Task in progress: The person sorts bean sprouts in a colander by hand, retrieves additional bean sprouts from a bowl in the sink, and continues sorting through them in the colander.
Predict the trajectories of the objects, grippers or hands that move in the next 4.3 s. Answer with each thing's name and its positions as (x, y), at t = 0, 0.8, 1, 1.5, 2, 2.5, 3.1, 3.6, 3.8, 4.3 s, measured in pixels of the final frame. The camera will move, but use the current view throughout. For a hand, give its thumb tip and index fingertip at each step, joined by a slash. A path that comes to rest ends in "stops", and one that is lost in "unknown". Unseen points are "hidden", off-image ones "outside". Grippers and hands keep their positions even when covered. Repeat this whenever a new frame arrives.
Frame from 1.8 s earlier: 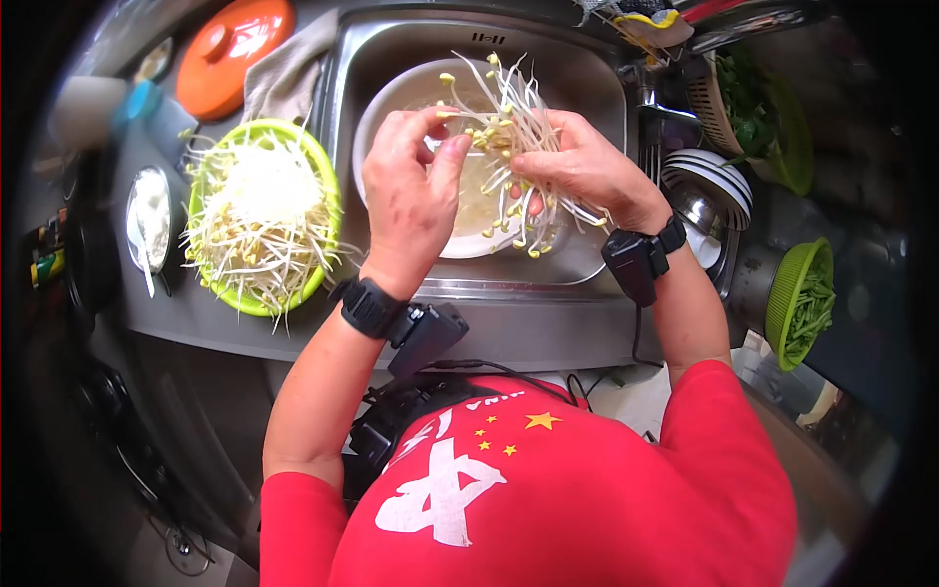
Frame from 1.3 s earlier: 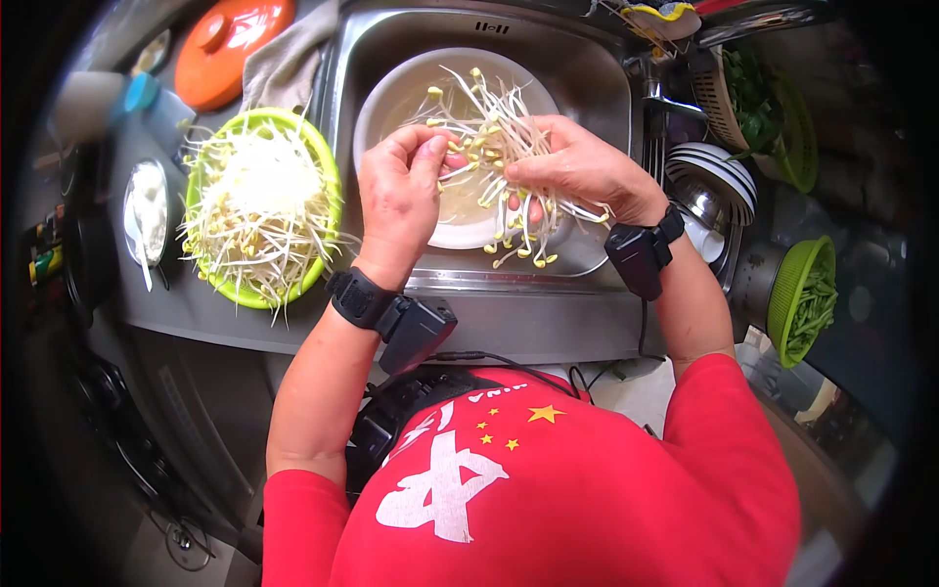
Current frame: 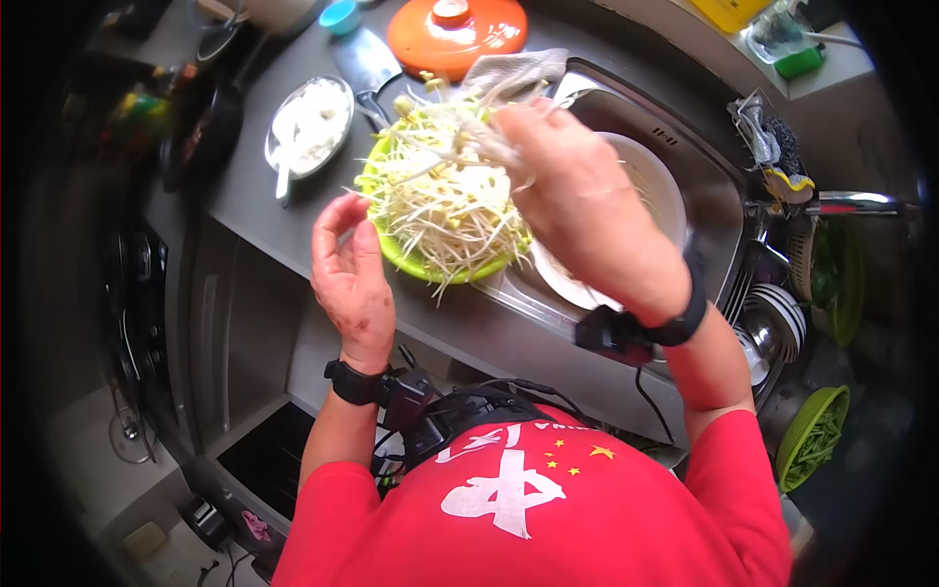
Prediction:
left hand: (363, 223)/(352, 194) (381, 215)/(363, 179) (378, 209)/(367, 175) (404, 213)/(404, 193) (400, 226)/(403, 204) (407, 211)/(413, 179) (410, 214)/(422, 186) stops
right hand: (530, 167)/(516, 145) (472, 254)/(438, 213) (449, 253)/(411, 216) (485, 224)/(440, 190) (464, 169)/(449, 153) (449, 164)/(451, 150) (450, 166)/(451, 156) (449, 159)/(450, 156) (451, 165)/(452, 162) (447, 167)/(448, 164)

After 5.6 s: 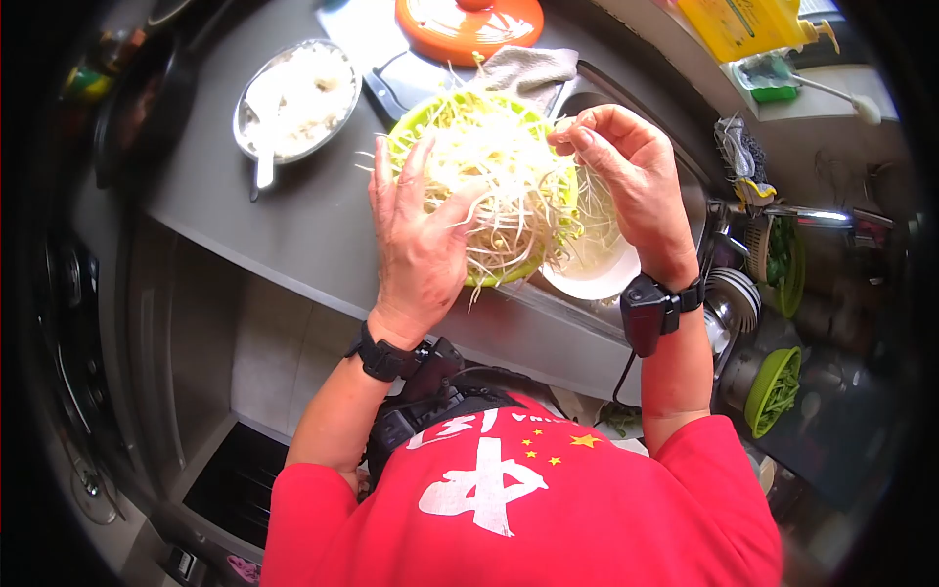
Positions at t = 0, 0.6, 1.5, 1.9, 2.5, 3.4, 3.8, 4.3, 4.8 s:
left hand: (469, 210)/(483, 187) (447, 201)/(496, 172) (440, 199)/(474, 169) (438, 201)/(474, 169) (430, 203)/(478, 165) (519, 231)/(527, 179) (508, 232)/(517, 177) stops
right hand: (573, 132)/(566, 136) (632, 195)/(622, 187) (507, 164)/(519, 159) (504, 158)/(508, 155) (637, 229)/(637, 229) (613, 248)/(611, 243) (557, 194)/(554, 190) (558, 186)/(551, 182) (548, 190)/(551, 182)

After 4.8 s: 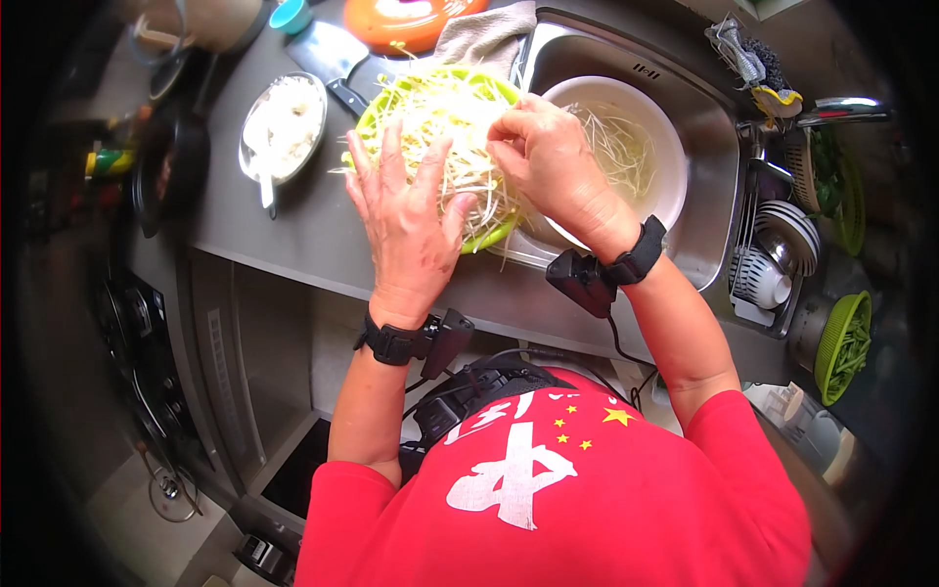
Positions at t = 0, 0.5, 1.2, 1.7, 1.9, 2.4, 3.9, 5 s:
left hand: (464, 198)/(449, 141) (465, 196)/(448, 140) (450, 202)/(447, 164) (441, 196)/(442, 170) (439, 200)/(440, 176) (440, 199)/(441, 181) (432, 200)/(438, 178) (523, 208)/(527, 162)
right hand: (494, 143)/(496, 135) (508, 110)/(507, 108) (679, 221)/(671, 213) (577, 177)/(577, 167) (539, 170)/(543, 158) (480, 152)/(481, 149) (490, 98)/(485, 99) (579, 168)/(577, 157)

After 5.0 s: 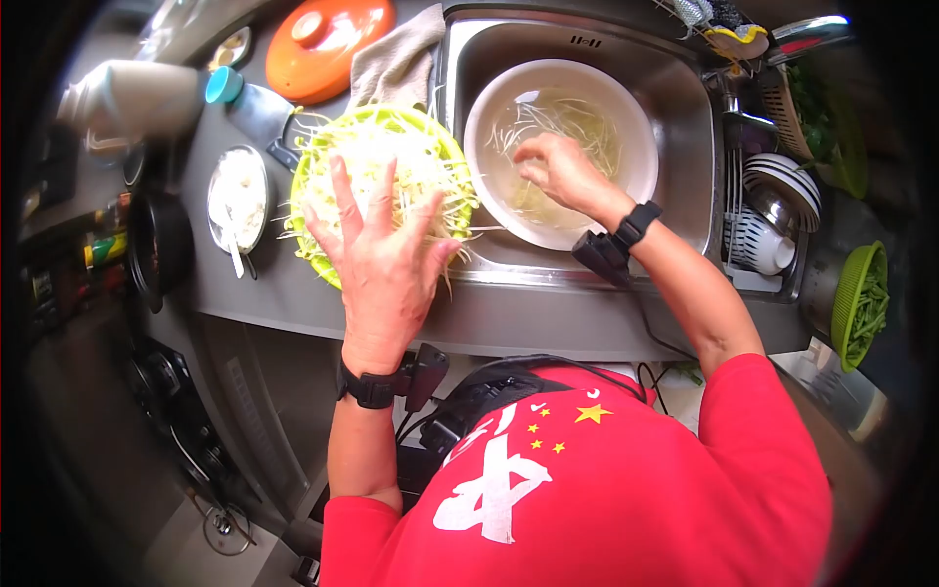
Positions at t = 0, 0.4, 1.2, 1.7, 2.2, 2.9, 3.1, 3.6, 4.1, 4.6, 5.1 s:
left hand: (445, 244)/(435, 199) (432, 244)/(415, 207) (433, 249)/(416, 214) (394, 272)/(382, 244) (352, 284)/(338, 262) (380, 281)/(365, 252) stops
right hand: (523, 171)/(519, 158) (433, 148)/(433, 142) (423, 137)/(428, 131) (636, 183)/(642, 200) (520, 162)/(513, 151) (367, 160)/(378, 151) (361, 156)/(371, 148) (370, 134)/(379, 129) (396, 138)/(406, 129) (537, 156)/(533, 146) (372, 138)/(363, 137)

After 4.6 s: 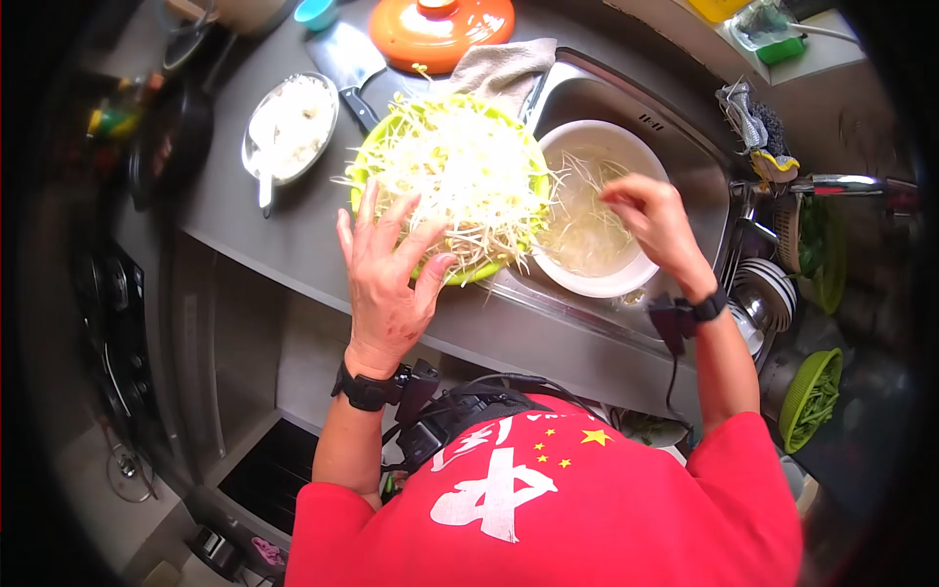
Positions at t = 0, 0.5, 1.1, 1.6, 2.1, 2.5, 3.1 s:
left hand: (446, 256)/(443, 225) (447, 256)/(443, 227) (447, 256)/(443, 224) (449, 253)/(445, 220) (495, 207)/(481, 154) (488, 210)/(473, 160) (484, 212)/(467, 163)
right hand: (609, 204)/(607, 195) (481, 128)/(475, 123) (467, 125)/(470, 118) (485, 120)/(481, 118) (487, 132)/(485, 125) (468, 138)/(475, 134) (454, 142)/(466, 132)

